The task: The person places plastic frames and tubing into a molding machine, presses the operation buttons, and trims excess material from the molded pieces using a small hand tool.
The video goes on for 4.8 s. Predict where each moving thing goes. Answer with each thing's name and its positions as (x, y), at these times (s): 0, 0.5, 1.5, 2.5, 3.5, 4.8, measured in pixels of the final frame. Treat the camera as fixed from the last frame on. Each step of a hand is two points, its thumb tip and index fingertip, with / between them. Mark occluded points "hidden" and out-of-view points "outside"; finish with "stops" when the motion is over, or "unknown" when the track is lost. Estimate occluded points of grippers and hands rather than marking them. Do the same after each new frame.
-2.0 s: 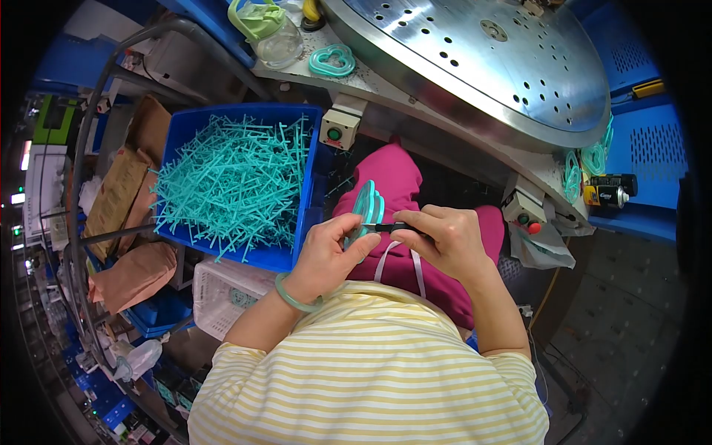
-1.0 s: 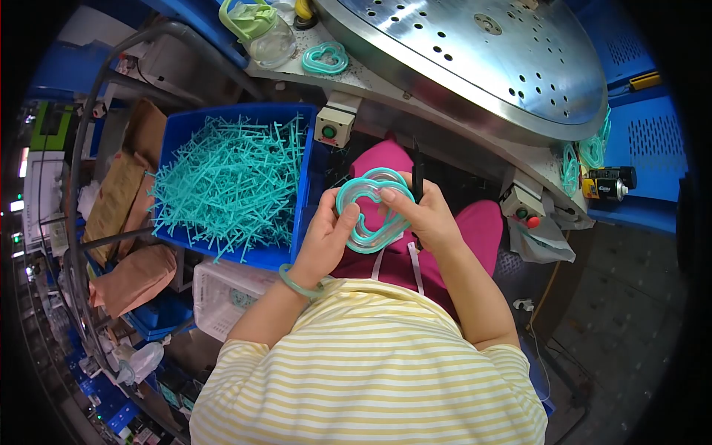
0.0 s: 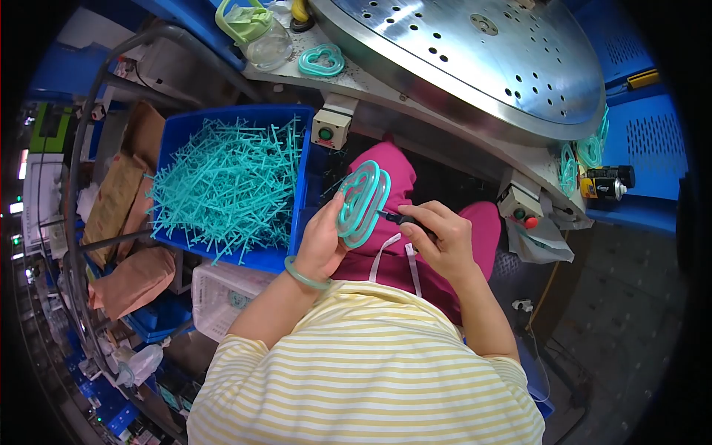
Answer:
black-handled trimming knife: (405, 220) (405, 223) (380, 184) hidden hidden (437, 187)
pair of teal cloud-shaped plastic rings: (363, 204) (361, 204) (240, 334) hidden hidden hidden
pair of teal cloud-shaped plastic rings: (567, 170) (567, 170) (567, 170) (567, 170) (578, 174) (385, 186)
left hand: (340, 191)/(357, 195) (338, 194)/(355, 199) (234, 333)/(233, 341) (294, 226)/(295, 224) (359, 207)/(357, 204) (353, 197)/(374, 193)
right hand: (403, 228)/(406, 211) (401, 230)/(404, 214) (382, 185)/(378, 191) (568, 187)/(558, 186) (575, 184)/(569, 184) (406, 184)/(400, 191)

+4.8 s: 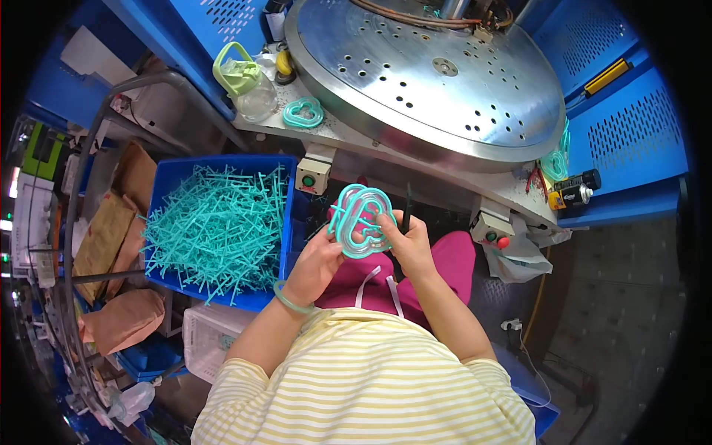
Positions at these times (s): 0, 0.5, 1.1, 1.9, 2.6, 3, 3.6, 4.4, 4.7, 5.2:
black-handled trimming knife: (406, 218) (384, 234) (321, 208) (217, 193) (303, 191) (313, 188) (329, 184) (306, 210) (308, 212) (315, 218)
pair of teal cloud-shaped plastic rings: (362, 220) (336, 213) (264, 219) (204, 251) (271, 222) (277, 213) (297, 202) (272, 241) (276, 242) (276, 228)
thin teal plastic sprue: (354, 216) (332, 214) (266, 220) (269, 222) (272, 223) (274, 236) (277, 258) hidden hidden hidden
left hand: (335, 230)/(353, 227) (315, 219)/(327, 220) (246, 228)/(257, 233) (191, 260)/(200, 259) (237, 224)/(232, 224) (275, 223)/(286, 226) (273, 253)/(276, 253) (275, 245)/(278, 236) (263, 246)/(260, 233) (200, 230)/(192, 212)
right hand: (379, 218)/(375, 225) (363, 235)/(371, 222) (298, 206)/(295, 210) (200, 215)/(211, 205) (281, 203)/(286, 208) (279, 217)/(289, 207) (307, 182)/(310, 193) (280, 218)/(286, 229) (283, 216)/(290, 226) (285, 219)/(292, 210)

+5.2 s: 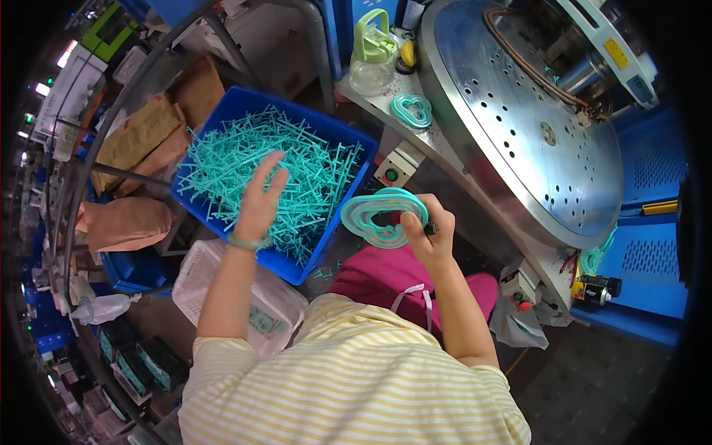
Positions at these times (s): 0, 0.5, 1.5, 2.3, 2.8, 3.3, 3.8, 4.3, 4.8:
black-handled trimming knife: (428, 227) (442, 220) (450, 244) (438, 264) (457, 239) (441, 253) (435, 267) (452, 240) (458, 236)
pair of teal cloud-shaped plastic rings: (384, 217) (394, 210) (403, 222) (399, 241) (402, 252) (405, 252) (404, 257) (405, 257) (424, 245)
left hand: (283, 178)/(279, 155) (359, 199)/(382, 190) (377, 202)/(391, 197) (387, 208)/(404, 222) (393, 217)/(407, 233) (408, 222)/(415, 221) (411, 227)/(410, 240) (416, 229)/(414, 241) (414, 259)/(421, 241)
right hand: (401, 214)/(405, 207) (417, 219)/(413, 198) (408, 252)/(418, 226) (438, 272)/(441, 256) (451, 244)/(450, 237) (419, 263)/(409, 266) (432, 277)/(437, 260) (447, 244)/(444, 238) (438, 237)/(429, 231)

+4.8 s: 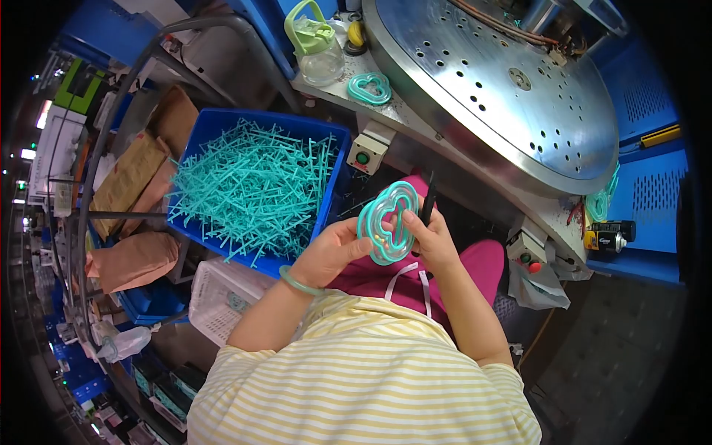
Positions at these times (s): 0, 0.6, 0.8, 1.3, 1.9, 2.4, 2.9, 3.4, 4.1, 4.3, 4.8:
black-handled trimming knife: (428, 206) (409, 235) (409, 234) (423, 222) (405, 238) (430, 212) (442, 206) (455, 211) (433, 237) (427, 243) (427, 243)
pair of teal cloud-shaped plastic rings: (389, 222) (374, 215) (376, 216) (377, 219) (378, 219) (377, 224) (394, 233) (400, 231) (415, 231) stops
left hand: (373, 240)/(385, 220) (382, 247)/(382, 233) (385, 250)/(381, 237) (386, 253)/(385, 239) (389, 252)/(386, 242) (381, 254)/(382, 243) (360, 222)/(386, 226) (371, 222)/(402, 239) (403, 233)/(408, 236) stops
right hand: (405, 211)/(397, 207) (413, 240)/(412, 222) (410, 242)/(413, 225) (421, 232)/(423, 221) (407, 246)/(412, 230) (428, 216)/(431, 213) (418, 213)/(404, 207) (428, 217)/(416, 201) (430, 246)/(429, 241) (427, 248)/(428, 245) (440, 231)/(440, 222)

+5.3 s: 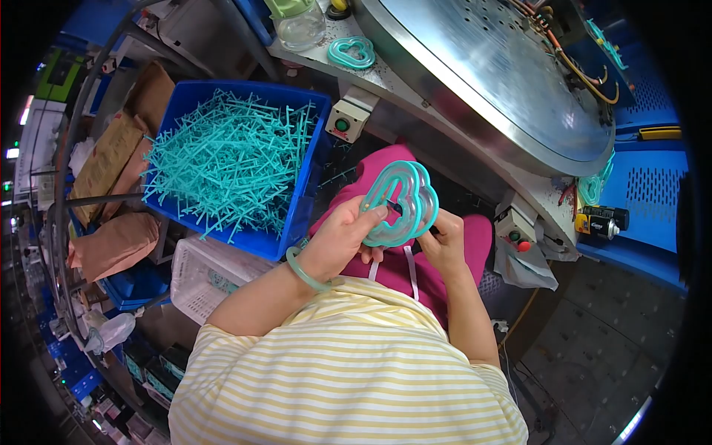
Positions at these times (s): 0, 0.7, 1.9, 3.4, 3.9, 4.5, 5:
black-handled trimming knife: (409, 217) hidden hidden (452, 196) (449, 195) (412, 220) hidden
pair of teal cloud-shaped plastic rings: (398, 205) (404, 213) (404, 226) (403, 214) (404, 215) (408, 217) (412, 222)
left hand: (385, 207)/(393, 212) (388, 209)/(397, 218) (390, 211)/(398, 219) (338, 188)/(372, 192) (380, 214)/(404, 240) (381, 213)/(401, 246) (383, 218)/(404, 254)
right hand: (412, 220)/(412, 219) (452, 184)/(417, 176) (416, 230)/(421, 220) (413, 215)/(414, 186) (420, 206)/(416, 184) (413, 226)/(412, 223) (423, 220)/(429, 212)

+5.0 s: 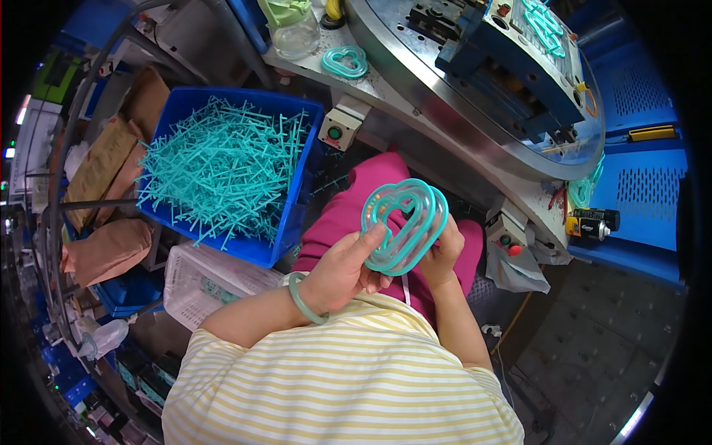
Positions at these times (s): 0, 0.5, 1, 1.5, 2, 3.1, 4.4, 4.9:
black-handled trimming knife: hidden hidden hidden hidden hidden (424, 207) (425, 211) (399, 232)
pair of teal cloud-shaped plastic rings: (404, 227) (409, 228) (405, 236) (404, 237) (405, 235) (388, 229) (373, 214) (369, 213)
left hand: (376, 223)/(396, 258) (380, 219)/(398, 254) (374, 217)/(395, 242) (374, 216)/(394, 243) (371, 216)/(393, 243) (391, 267)/(394, 245) (376, 249)/(372, 232) (377, 250)/(372, 234)
right hand: (414, 225)/(420, 217) (426, 207)/(416, 201) (409, 225)/(410, 212) (401, 234)/(404, 219) (415, 221)/(421, 210) (396, 218)/(391, 196) (423, 223)/(428, 209) (402, 241)/(406, 224)

